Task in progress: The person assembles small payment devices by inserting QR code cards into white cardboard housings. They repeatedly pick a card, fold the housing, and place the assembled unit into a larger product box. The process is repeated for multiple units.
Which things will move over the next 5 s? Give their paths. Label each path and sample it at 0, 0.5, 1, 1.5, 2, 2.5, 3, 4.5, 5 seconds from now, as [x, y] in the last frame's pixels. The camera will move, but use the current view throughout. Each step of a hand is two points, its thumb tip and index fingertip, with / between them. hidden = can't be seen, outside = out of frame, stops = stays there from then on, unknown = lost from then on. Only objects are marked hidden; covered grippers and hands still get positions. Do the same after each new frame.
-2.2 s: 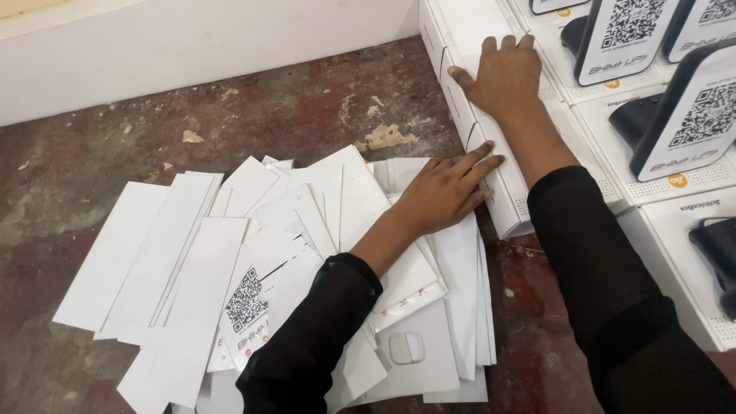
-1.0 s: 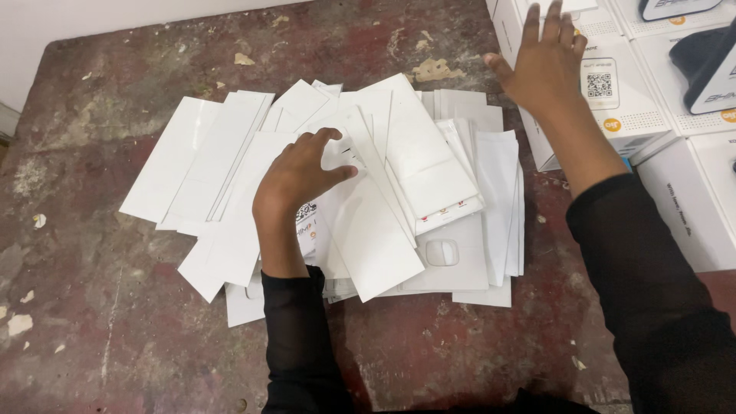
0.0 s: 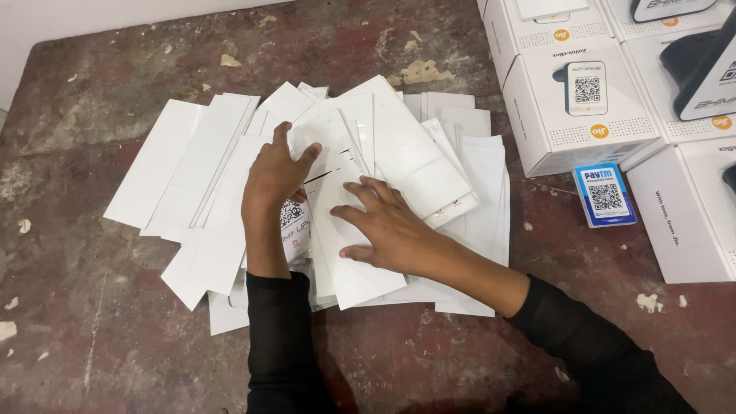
white sheet stack with black streak: [351, 216] [375, 204] [388, 199] [397, 200] [407, 191] [428, 185] [418, 190] [399, 160] [427, 97]
left hand: [319, 148]/[285, 127] [333, 140]/[305, 120] [348, 138]/[319, 116] [355, 137]/[327, 113] [352, 127]/[322, 96] [359, 152]/[326, 122] [360, 142]/[336, 118] [357, 107]/[327, 73] [433, 141]/[394, 94]
right hand: [345, 258]/[336, 213] [353, 214]/[349, 172] [372, 184]/[388, 129] [372, 184]/[394, 121] [385, 158]/[394, 106] [424, 141]/[431, 97] [406, 171]/[416, 128] [412, 139]/[402, 117] [459, 107]/[462, 77]

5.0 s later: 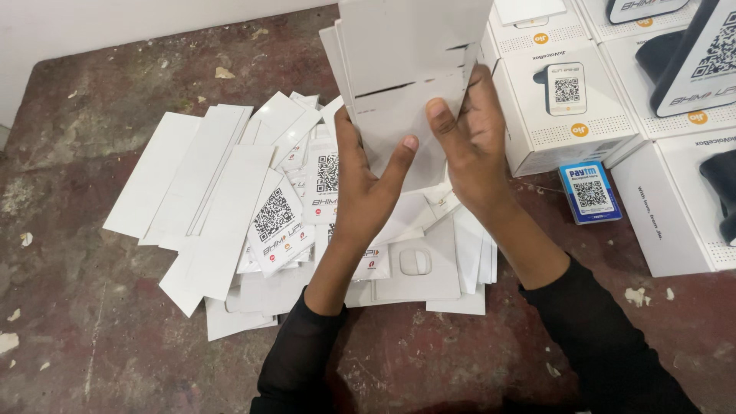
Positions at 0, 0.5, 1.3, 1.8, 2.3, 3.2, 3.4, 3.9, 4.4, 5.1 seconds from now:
white sheet stack with black streak: [405, 98] [401, 105] [414, 95] [330, 90] [394, 58] outside outside outside outside outside
left hand: [410, 138]/[373, 96] [406, 146]/[353, 96] [398, 144]/[372, 114] [355, 124]/[329, 107] [403, 137]/[395, 109] [512, 91]/[512, 59] [529, 70]/[527, 39] [520, 65]/[531, 37] [523, 61]/[523, 25] [508, 53]/[504, 18]
right hand: [432, 105]/[436, 77] [410, 132]/[428, 78] [409, 134]/[426, 90] [361, 192]/[382, 104] [406, 130]/[441, 64] outside outside outside outside outside

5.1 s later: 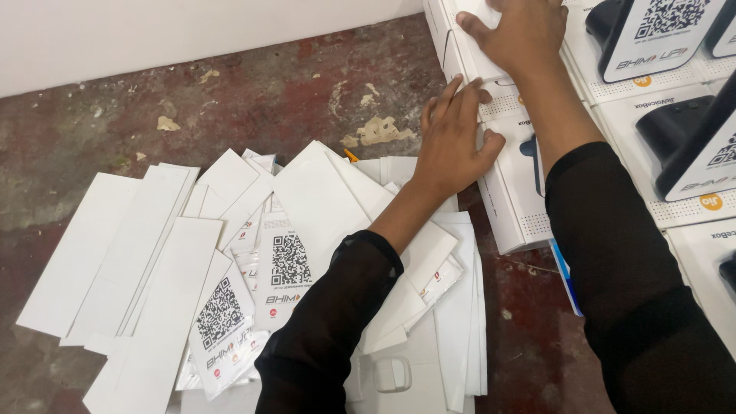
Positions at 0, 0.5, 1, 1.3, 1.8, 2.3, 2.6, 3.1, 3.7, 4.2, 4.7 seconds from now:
white sheet stack with black streak: [483, 23] [481, 21] [513, 79] stops
plain white sheet stack: [336, 207] [336, 207] [336, 207] [361, 245] [358, 246] [359, 254] [352, 266] [337, 238] [327, 225] [320, 224] [333, 221]
left hand: [491, 136]/[486, 96] [491, 131]/[493, 91] [347, 249]/[348, 228] [344, 295]/[335, 263] [353, 302]/[345, 272] [367, 312]/[356, 277] [375, 333]/[368, 299] [321, 340]/[330, 314] [325, 366]/[252, 281] [328, 342]/[286, 292] [340, 338]/[298, 295]
right hand: [466, 26]/[491, 6] [465, 31]/[492, 6] [430, 87]/[440, 56] [337, 257]/[348, 210] [356, 261]/[363, 231] [354, 270]/[369, 219] [350, 275]/[360, 224] [349, 262]/[361, 207] [341, 304]/[326, 256] [327, 321]/[318, 268] [331, 333]/[336, 266]

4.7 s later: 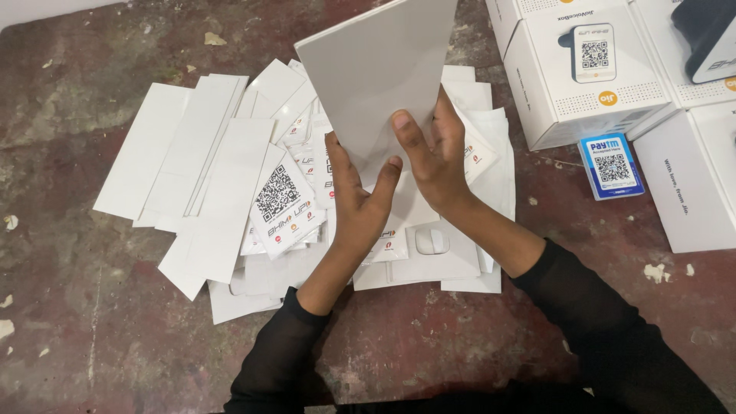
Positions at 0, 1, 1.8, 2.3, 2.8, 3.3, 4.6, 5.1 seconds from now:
plain white sheet stack: [379, 86] [366, 67] [316, 51] outside outside outside outside outside
left hand: [395, 160]/[359, 120] [372, 143]/[343, 108] [356, 128]/[329, 98] [432, 50]/[408, 19] [530, 3]/outside [542, 13]/outside [546, 2]/outside outside
right hand: [398, 118]/[395, 84] [388, 118]/[394, 84] [355, 169]/[395, 69] [418, 53]/outside outside outside outside outside

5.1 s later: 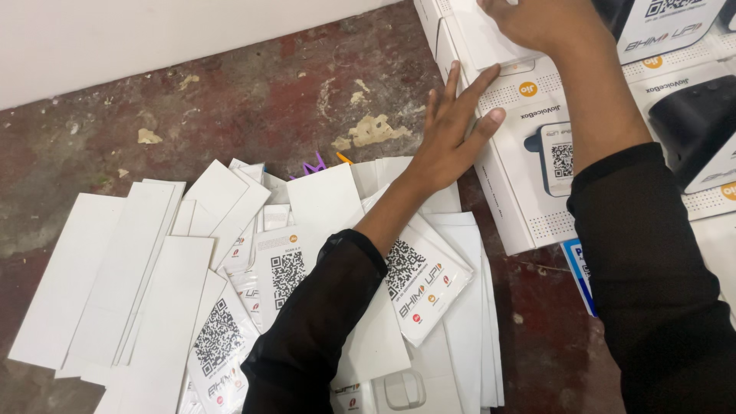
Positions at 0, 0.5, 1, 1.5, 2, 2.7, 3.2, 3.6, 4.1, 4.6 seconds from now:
plain white sheet stack: [495, 29] [489, 36] [486, 20] [482, 5] hidden hidden hidden hidden hidden hidden
glossy white sheet: [345, 259] [345, 259] [345, 259] [345, 259] [351, 268] [372, 236] [366, 236] [361, 237] [353, 258] [354, 253]
bundle of long white strips: [159, 334] [159, 334] [159, 334] [159, 334] [159, 334] [159, 334] [174, 320] [176, 309] [178, 290] [267, 289]
left hand: [501, 113]/[495, 67] [489, 107]/[464, 53] [492, 111]/[460, 54] [494, 117]/[482, 67] [386, 266]/[374, 225] [363, 388]/[338, 316] [204, 404]/[149, 346] [188, 412]/[141, 351] [154, 393]/[139, 365] [186, 413]/outside
right hand: outside [469, 11]/outside [462, 24]/outside [459, 24]/outside unknown

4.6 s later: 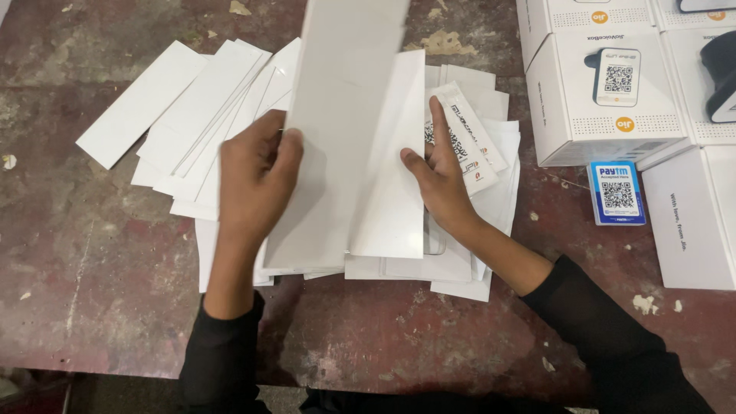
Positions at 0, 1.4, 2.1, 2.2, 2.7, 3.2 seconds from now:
bundle of long white strips: [333, 127] [447, 74] [471, 75] [468, 79] [470, 86] [379, 32]
left hand: [293, 136]/[294, 150] [446, 142]/[394, 81] [458, 155]/[429, 105] [455, 152]/[423, 100] [453, 144]/[425, 98] [404, 99]/[378, 64]
right hand: [404, 152]/[432, 104] [446, 122]/[461, 78] [434, 133]/[475, 64] [429, 136]/[472, 65] [427, 134]/[477, 65] [400, 156]/[454, 63]

